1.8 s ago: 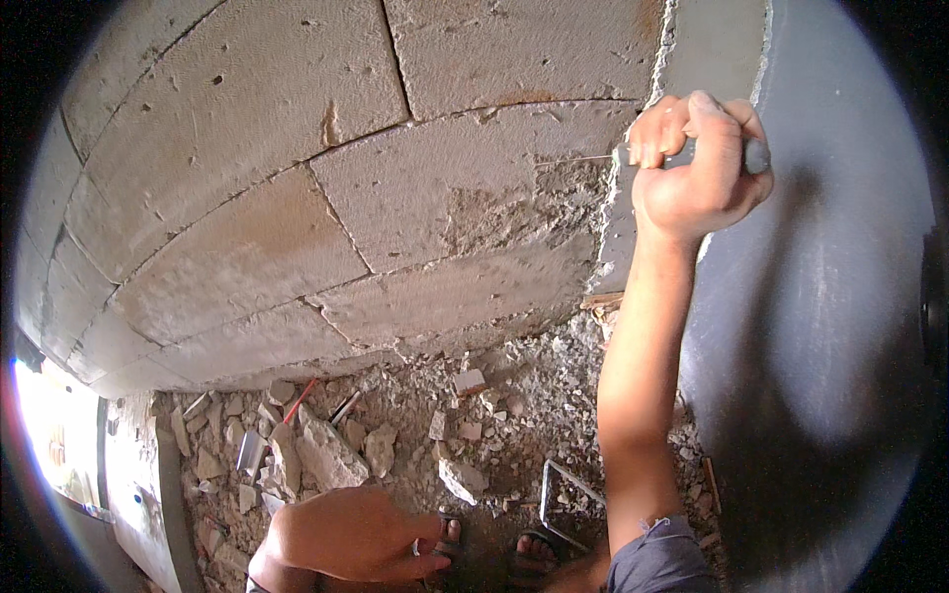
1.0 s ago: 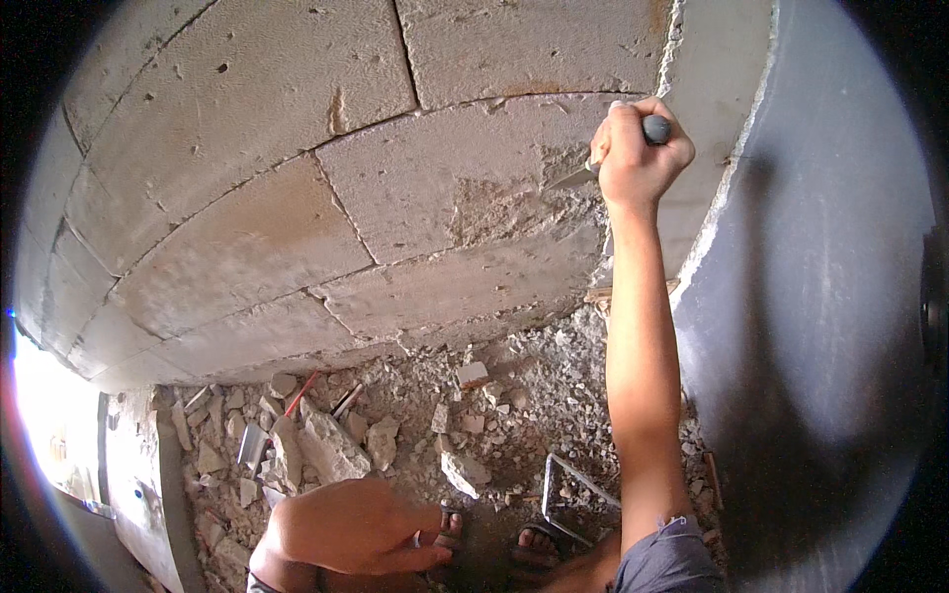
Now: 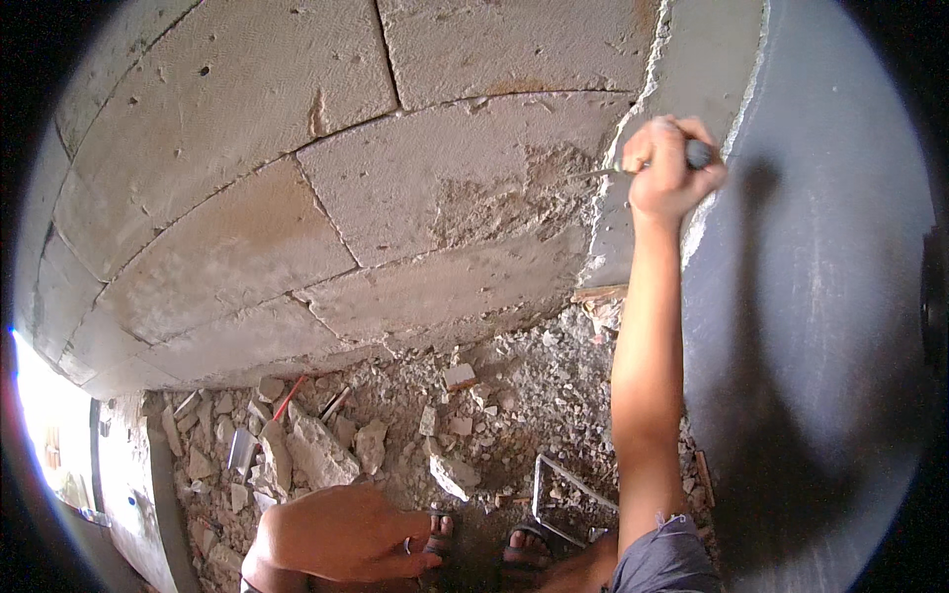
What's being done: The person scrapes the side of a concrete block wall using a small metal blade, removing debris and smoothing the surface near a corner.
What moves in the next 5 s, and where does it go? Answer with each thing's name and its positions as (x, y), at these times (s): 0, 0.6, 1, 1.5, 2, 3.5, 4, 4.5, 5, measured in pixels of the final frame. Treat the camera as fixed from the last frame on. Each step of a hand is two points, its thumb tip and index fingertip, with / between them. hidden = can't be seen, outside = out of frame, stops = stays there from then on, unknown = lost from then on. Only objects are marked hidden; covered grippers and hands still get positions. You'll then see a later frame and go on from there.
metal putty knife with grey-green handle: (623, 168) (657, 138) (617, 158) (677, 139) (693, 180) (664, 201) (661, 206) (741, 165) (722, 142)
left hand: (429, 573)/(408, 555) (426, 571)/(403, 555) (425, 571)/(403, 552) (421, 573)/(402, 559) (413, 571)/(390, 553) (401, 580)/(400, 566) (401, 578)/(386, 559) stops
right hand: (650, 103)/(642, 129) (715, 90)/(707, 122) (649, 95)/(647, 125) (750, 81)/(728, 113) (754, 129)/(747, 164) (683, 165)/(681, 177) (674, 173)/(673, 184) (810, 151)/(797, 166) (780, 123)/(774, 137)

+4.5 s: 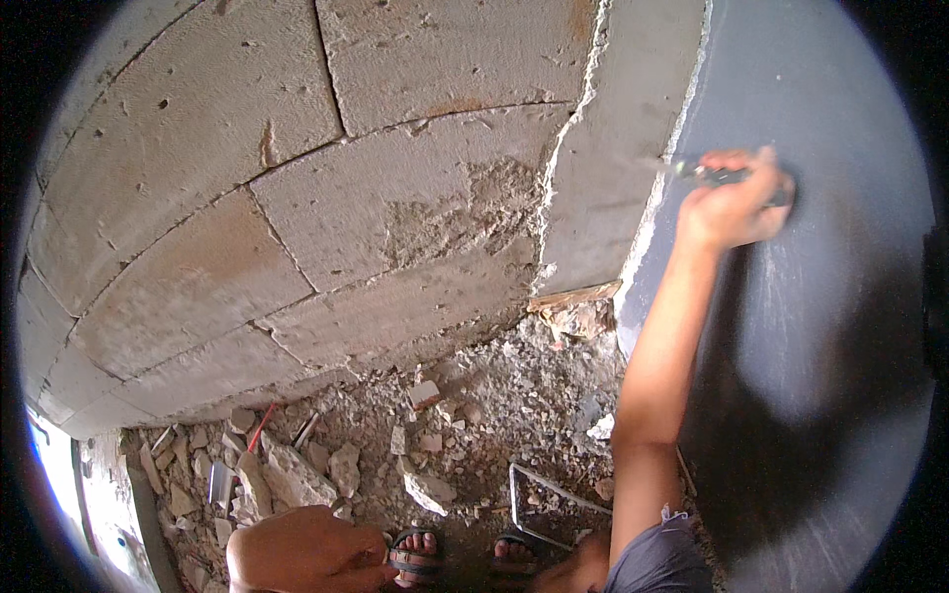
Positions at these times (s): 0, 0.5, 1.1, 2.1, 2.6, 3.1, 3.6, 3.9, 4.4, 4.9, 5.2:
metal putty knife with grey-green handle: (688, 170) (672, 150) (609, 166) (588, 162) (616, 150) (582, 160) (594, 175) (567, 193) (577, 230) (556, 264) (580, 271)
left hand: (386, 577)/(373, 562) (385, 582)/(372, 563) (378, 571)/(364, 558) (369, 573)/(362, 558) (375, 571)/(356, 560) (380, 577)/(358, 566) (385, 573)/(363, 560) (385, 571)/(363, 554) (376, 569)/(356, 548) (361, 570)/(345, 550) (359, 568)/(343, 549)
right hand: (756, 148)/(743, 164) (729, 125)/(723, 140) (644, 116)/(645, 134) (654, 111)/(625, 148) (666, 110)/(660, 126) (627, 115)/(622, 140) (647, 123)/(638, 162) (582, 156)/(578, 167) (601, 242)/(590, 222) (557, 282)/(559, 270) (577, 274)/(590, 276)

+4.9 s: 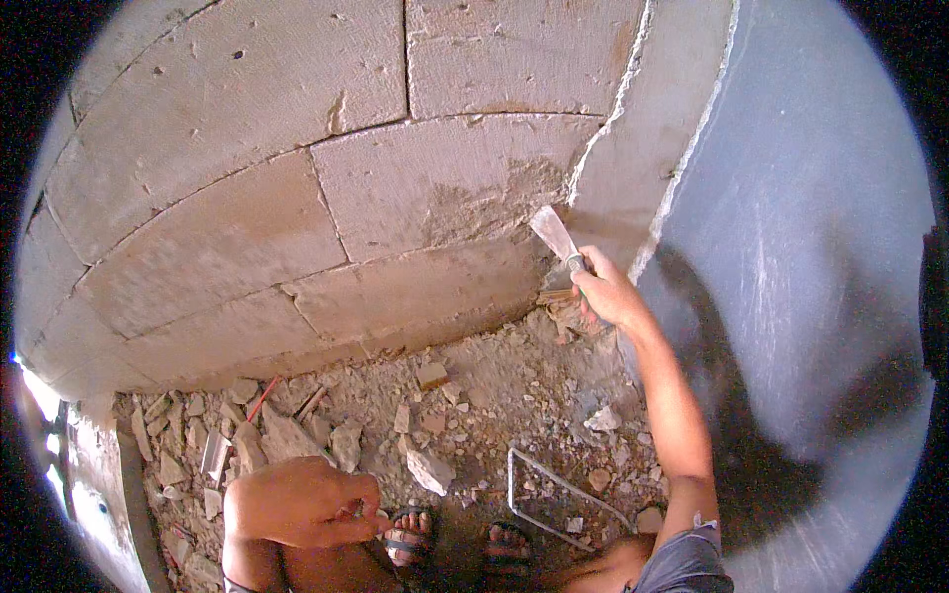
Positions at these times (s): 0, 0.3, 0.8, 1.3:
metal putty knife with grey-green handle: (572, 258) (593, 266) (559, 248) (565, 257)
right hand: (572, 274)/(573, 264) (591, 268)/(601, 272) (555, 246)/(575, 260) (560, 255)/(581, 264)

